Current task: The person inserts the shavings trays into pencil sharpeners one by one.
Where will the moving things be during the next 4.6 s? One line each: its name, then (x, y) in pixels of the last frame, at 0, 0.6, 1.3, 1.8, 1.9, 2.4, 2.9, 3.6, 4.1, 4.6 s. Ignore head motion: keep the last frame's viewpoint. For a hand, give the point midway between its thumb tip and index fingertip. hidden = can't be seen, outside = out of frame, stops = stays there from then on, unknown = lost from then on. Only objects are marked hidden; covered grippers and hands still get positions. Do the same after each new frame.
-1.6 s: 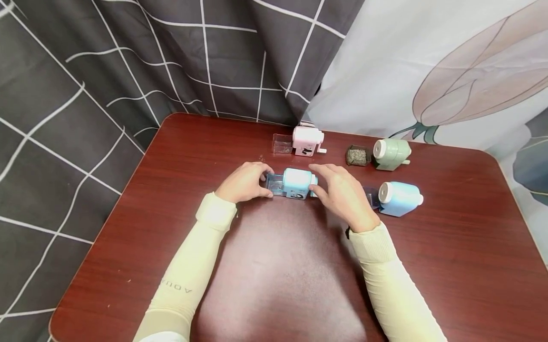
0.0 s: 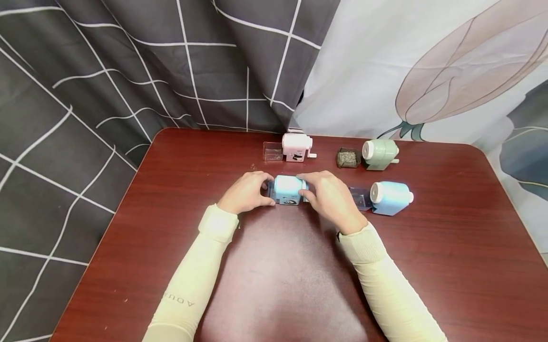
left hand: (277, 193) (278, 194) (279, 195) (281, 195) (281, 195) (282, 196) (285, 195) (287, 193) stops

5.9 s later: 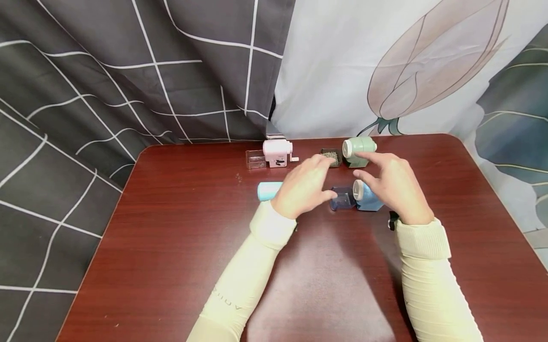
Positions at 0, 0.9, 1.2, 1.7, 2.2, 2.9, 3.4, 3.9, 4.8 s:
left hand: (339, 178) (343, 202) (340, 201) (341, 200) (341, 199) (341, 200) (344, 201) (347, 201) (351, 201)
right hand: (360, 164) (383, 166) (382, 166) (380, 179) (375, 189) stops

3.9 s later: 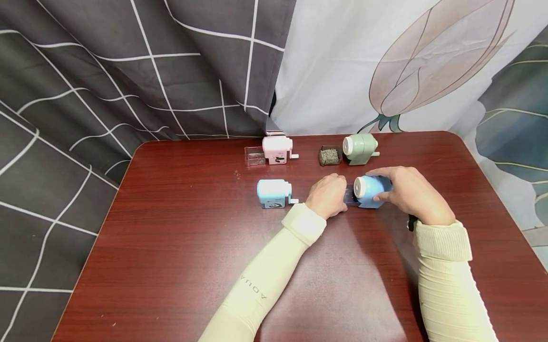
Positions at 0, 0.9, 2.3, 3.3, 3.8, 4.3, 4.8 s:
left hand: (348, 199) (352, 199) (358, 198) (363, 196) (365, 192) stops

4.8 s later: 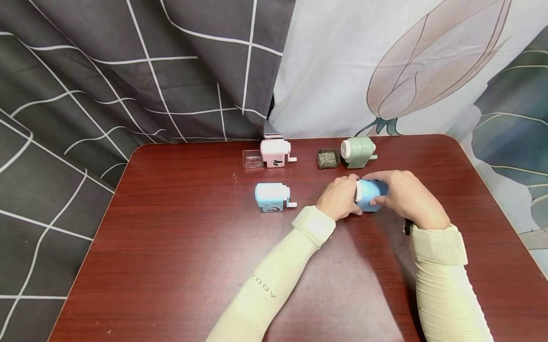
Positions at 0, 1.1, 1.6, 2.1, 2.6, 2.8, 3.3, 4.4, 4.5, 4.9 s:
left hand: (366, 196) (365, 198) (351, 184) (327, 153) (323, 154) (324, 158) (327, 165) stops
right hand: (373, 192) (374, 191) (374, 190) (373, 183) (376, 165) (375, 162) (375, 152) (363, 143) (362, 145) (360, 148)

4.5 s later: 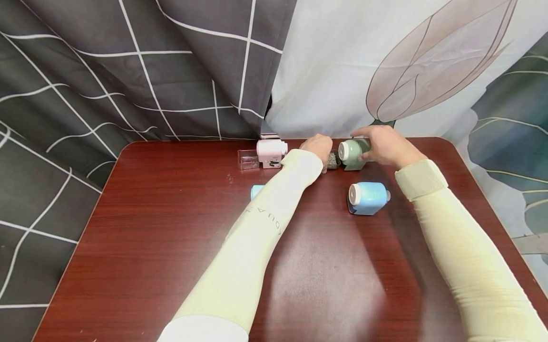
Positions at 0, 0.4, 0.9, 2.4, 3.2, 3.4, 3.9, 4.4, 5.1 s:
left hand: (326, 163) (325, 164) (329, 165) (337, 164) (341, 163) (341, 163) (343, 162) (346, 159) (346, 156)

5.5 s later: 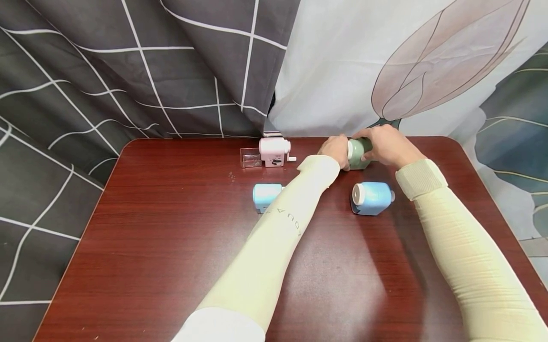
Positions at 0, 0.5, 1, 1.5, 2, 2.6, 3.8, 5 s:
left hand: (352, 156) (353, 156) (353, 154) (350, 145) (342, 141) (274, 155) (251, 158) (254, 158)
right hand: (362, 148) (362, 148) (362, 148) (362, 148) (349, 145) (319, 152) (295, 153) (283, 144)

